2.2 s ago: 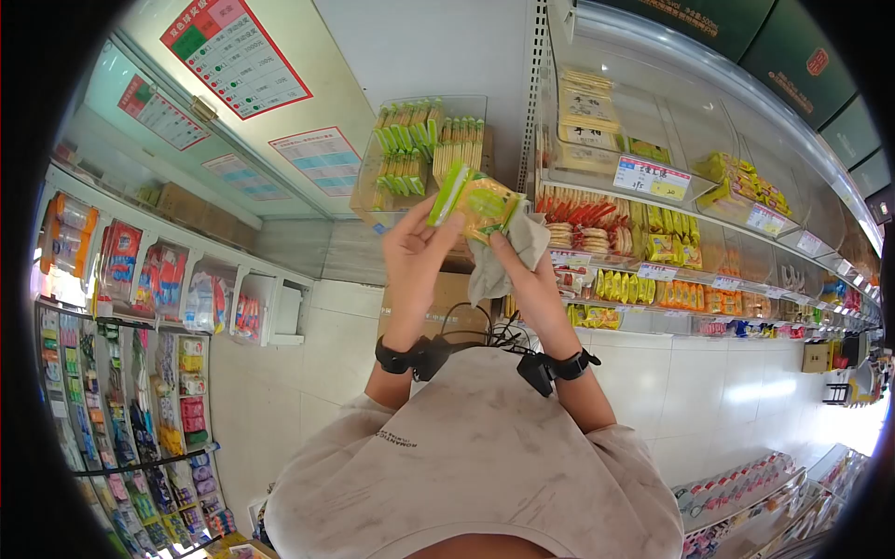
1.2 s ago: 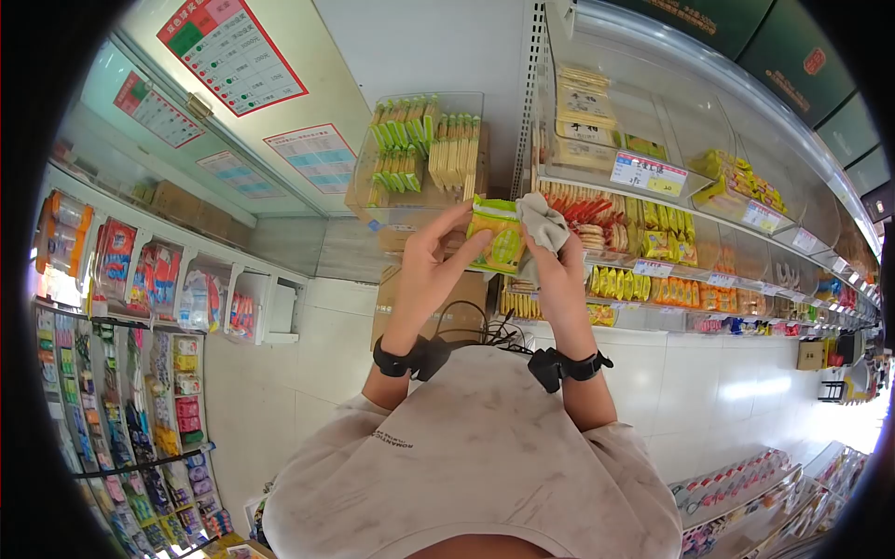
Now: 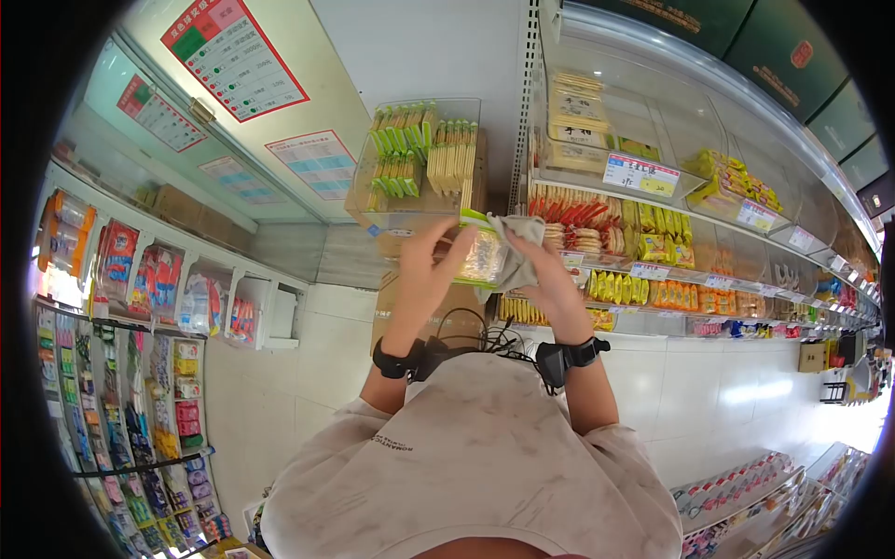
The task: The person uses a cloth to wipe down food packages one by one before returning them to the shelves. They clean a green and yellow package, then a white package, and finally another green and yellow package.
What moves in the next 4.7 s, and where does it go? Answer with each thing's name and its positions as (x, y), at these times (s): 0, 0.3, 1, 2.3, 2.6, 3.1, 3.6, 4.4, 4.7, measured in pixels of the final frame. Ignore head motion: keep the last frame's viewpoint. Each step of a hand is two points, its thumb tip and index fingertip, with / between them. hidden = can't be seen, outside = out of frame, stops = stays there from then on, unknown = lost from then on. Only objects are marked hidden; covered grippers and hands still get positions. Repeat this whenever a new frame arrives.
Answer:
gray cloth: (519, 246) (532, 240) (511, 244) (509, 249) (532, 251) (550, 251) (625, 252) (673, 149) (689, 172)
green and yellow snack package: (480, 252) (488, 232) (489, 279) (472, 266) (481, 247) (502, 245) (560, 245) (646, 126) (654, 137)
left hand: (473, 236)/(468, 225) (467, 232)/(457, 227) (481, 228)/(507, 218) (457, 262)/(441, 220) (455, 246)/(439, 210) (496, 235)/(489, 195) (543, 252)/(547, 217) (657, 180)/(661, 136) (651, 192)/(657, 156)
right hand: (512, 236)/(505, 222) (522, 250)/(521, 220) (499, 249)/(529, 199) (495, 256)/(494, 230) (529, 252)/(528, 228) (529, 262)/(531, 235) (604, 242)/(606, 225) (680, 173)/(685, 130) (687, 179)/(700, 136)

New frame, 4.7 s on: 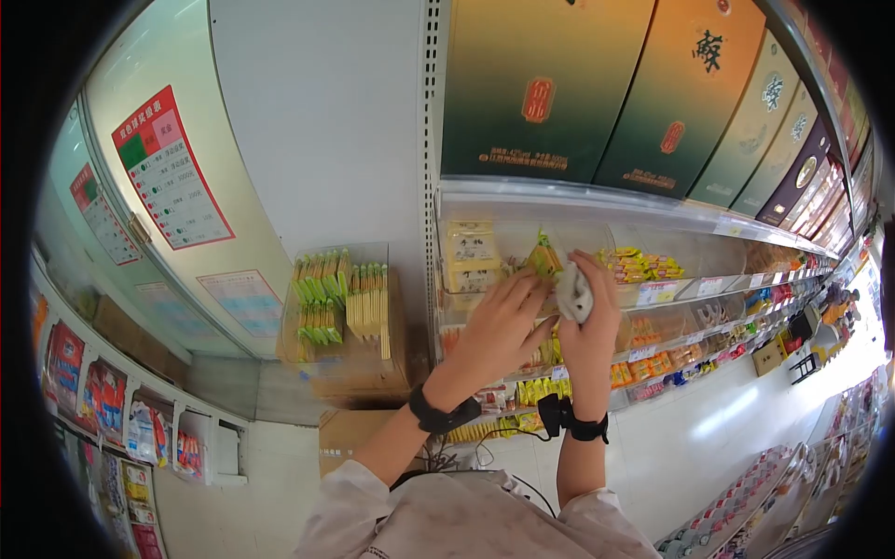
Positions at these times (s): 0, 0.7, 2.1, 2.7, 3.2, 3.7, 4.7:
gray cloth: (573, 293) (565, 307) (405, 344) (390, 356) (410, 360) (432, 368) (410, 379)
green and yellow snack package: hidden hidden (340, 293) (350, 363) (368, 362) (385, 367) (366, 367)
left hand: (543, 319)/(544, 285) (334, 315)/(327, 306) (343, 307)/(333, 278) (359, 385)/(338, 342) (374, 385)/(354, 340) (392, 395)/(370, 344) (342, 366)/(347, 354)
right hand: (573, 299)/(578, 258) (541, 296)/(545, 264) (421, 323)/(418, 321) (380, 363)/(377, 347) (403, 368)/(395, 348) (423, 379)/(421, 351) (408, 373)/(408, 345)

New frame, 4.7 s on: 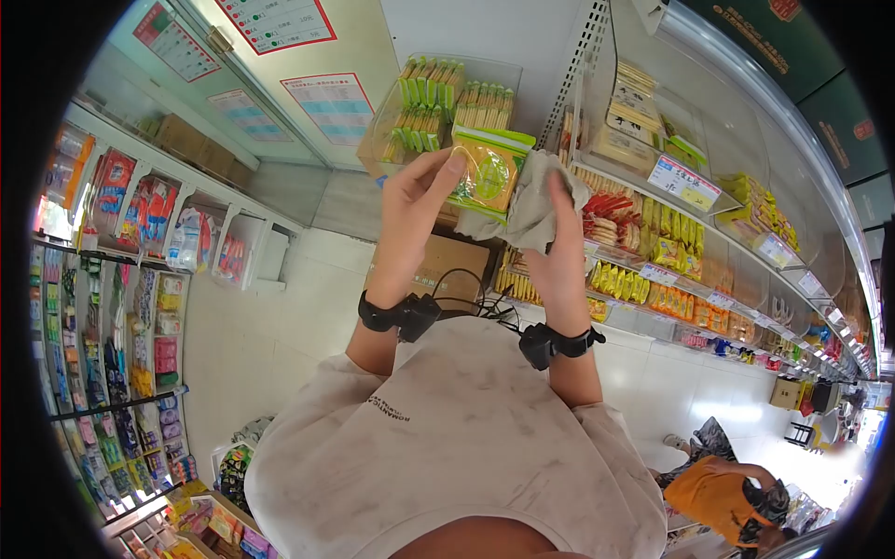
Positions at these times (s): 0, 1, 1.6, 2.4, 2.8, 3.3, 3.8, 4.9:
gray cloth: (534, 204) (509, 172) (532, 204) (511, 196) (542, 208) (597, 236) (644, 264) (721, 164)
green and yellow snack package: (485, 172) (479, 148) (483, 195) (490, 157) (493, 192) (527, 200) (591, 178) (689, 138)
left hand: (458, 162)/(464, 152) (459, 167)/(487, 160) (485, 149)/(516, 143) (494, 168)/(509, 174) (485, 177)/(500, 182) (510, 169)/(526, 172) (591, 201)/(591, 154) (705, 193)/(704, 163)
right hand: (539, 194)/(541, 165) (491, 190)/(504, 129) (518, 194)/(516, 174) (501, 215)/(517, 140) (517, 213)/(525, 182) (578, 233)/(583, 208) (625, 254)/(625, 241) (726, 185)/(729, 153)

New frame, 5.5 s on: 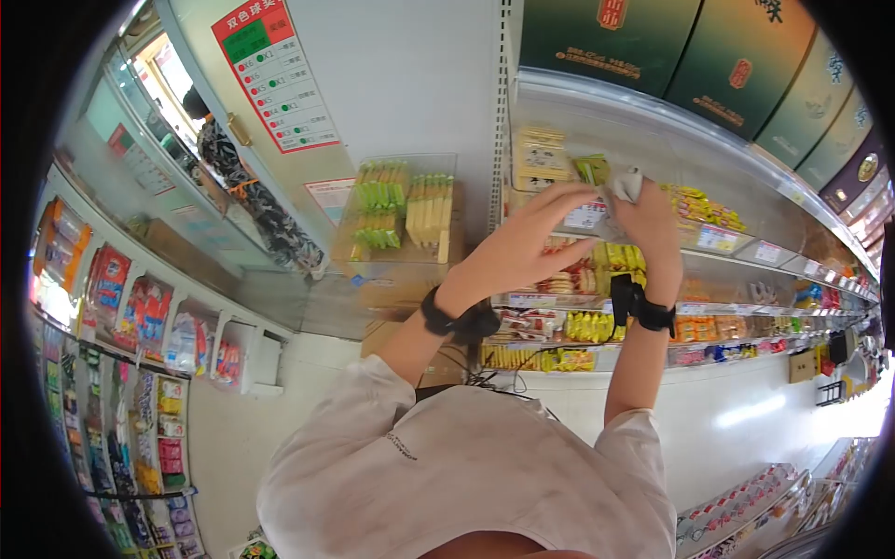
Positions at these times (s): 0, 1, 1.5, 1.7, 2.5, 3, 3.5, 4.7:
gray cloth: (628, 184) (410, 191) (412, 263) (438, 272) (466, 262) (437, 296) (477, 260) (524, 293)
green and yellow snack package: hidden hidden (405, 226) (393, 255) (428, 264) (434, 251) (436, 274) (460, 277)
left hand: (592, 246)/(598, 196) (390, 185)/(397, 181) (391, 213)/(403, 215) (381, 238)/(391, 233) (421, 256)/(403, 238) (395, 248)/(424, 242) (432, 280)/(438, 274) (463, 273)/(489, 265)
right hand: (618, 202)/(626, 181) (400, 178)/(394, 187) (422, 260)/(408, 238) (430, 275)/(422, 243) (449, 255)/(449, 243) (426, 307)/(424, 250) (461, 253)/(467, 224) (515, 283)/(514, 264)

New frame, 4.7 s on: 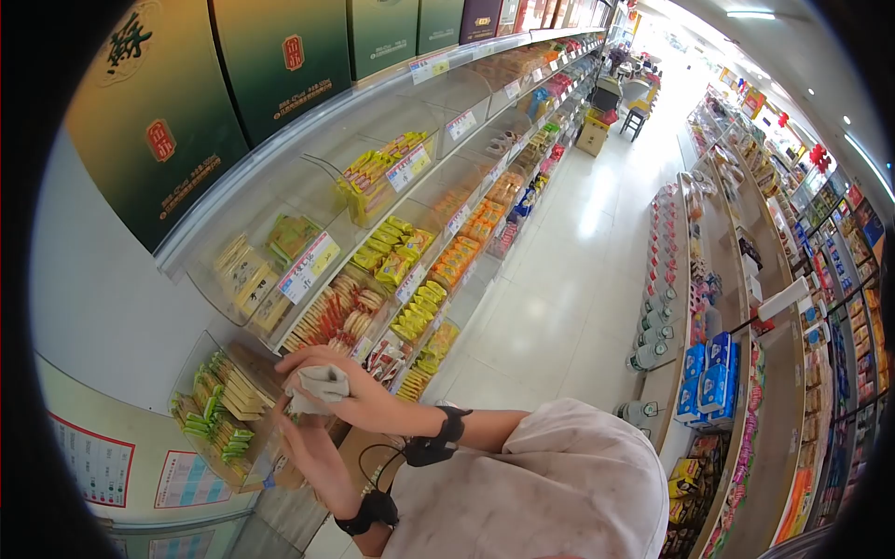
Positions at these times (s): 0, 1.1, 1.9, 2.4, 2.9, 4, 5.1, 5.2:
gray cloth: (316, 389) (357, 348) (328, 314) (339, 333) (326, 352) (340, 234) (287, 370) (263, 420)
green and yellow snack package: (280, 426) (314, 384) (277, 416) (317, 361) (322, 383) (292, 246) (295, 239) (295, 239)
left hand: (280, 419)/(287, 392) (285, 397)/(281, 381) (255, 423)/(259, 413) (315, 388)/(279, 373) (292, 392)/(258, 370) (325, 301)/(309, 260) (241, 393)/(240, 389) (232, 422)/(235, 418)
right hand: (303, 391)/(289, 380) (339, 365)/(329, 336) (311, 316)/(304, 299) (314, 344)/(305, 340) (315, 376)/(297, 359) (315, 241)/(310, 208) (291, 374)/(257, 361) (259, 415)/(236, 407)

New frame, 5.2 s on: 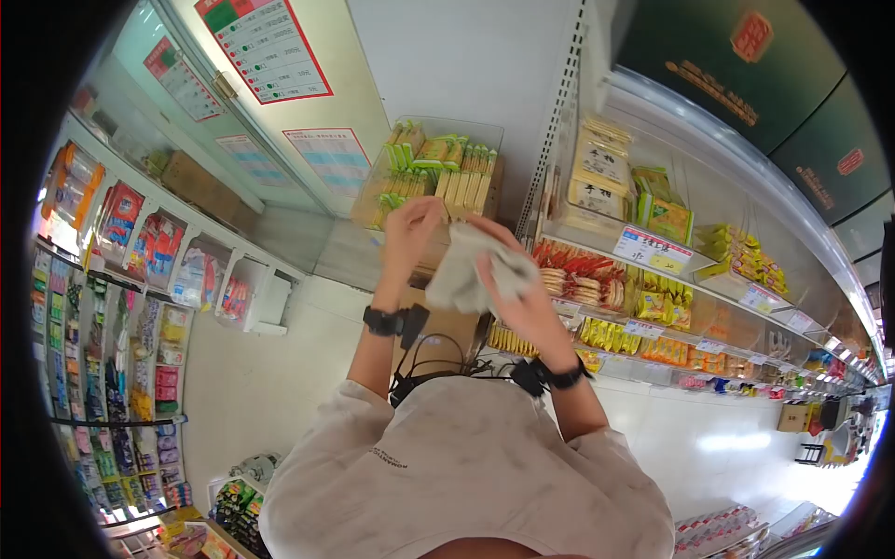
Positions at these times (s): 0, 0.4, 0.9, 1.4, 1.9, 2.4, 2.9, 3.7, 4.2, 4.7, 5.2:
gray cloth: (475, 268) (437, 207) (432, 215) (459, 226) (480, 270) (563, 290) (547, 340) (540, 288) (558, 312) (549, 307) (548, 312)
white snack package: hidden hidden (420, 193) (417, 229) (437, 250) (504, 327) (520, 288) (486, 301) (489, 309) (491, 283) (505, 296)
left hand: (436, 207)/(441, 206) (422, 176)/(438, 189) (419, 186)/(419, 180) (395, 212)/(403, 208) (445, 264)/(420, 218) (511, 350)/(530, 292) (494, 268)/(531, 276) (452, 275)/(498, 273) (439, 250)/(490, 272) (434, 241)/(477, 247) (470, 258)/(493, 275)
right hand: (479, 262)/(473, 229) (424, 194)/(426, 194) (416, 204)/(421, 202) (440, 204)/(439, 200) (456, 256)/(462, 232) (559, 274)/(546, 242) (532, 319)/(537, 299) (522, 271)/(521, 257) (538, 285)/(532, 281) (534, 283)/(523, 279) (527, 295)/(536, 275)

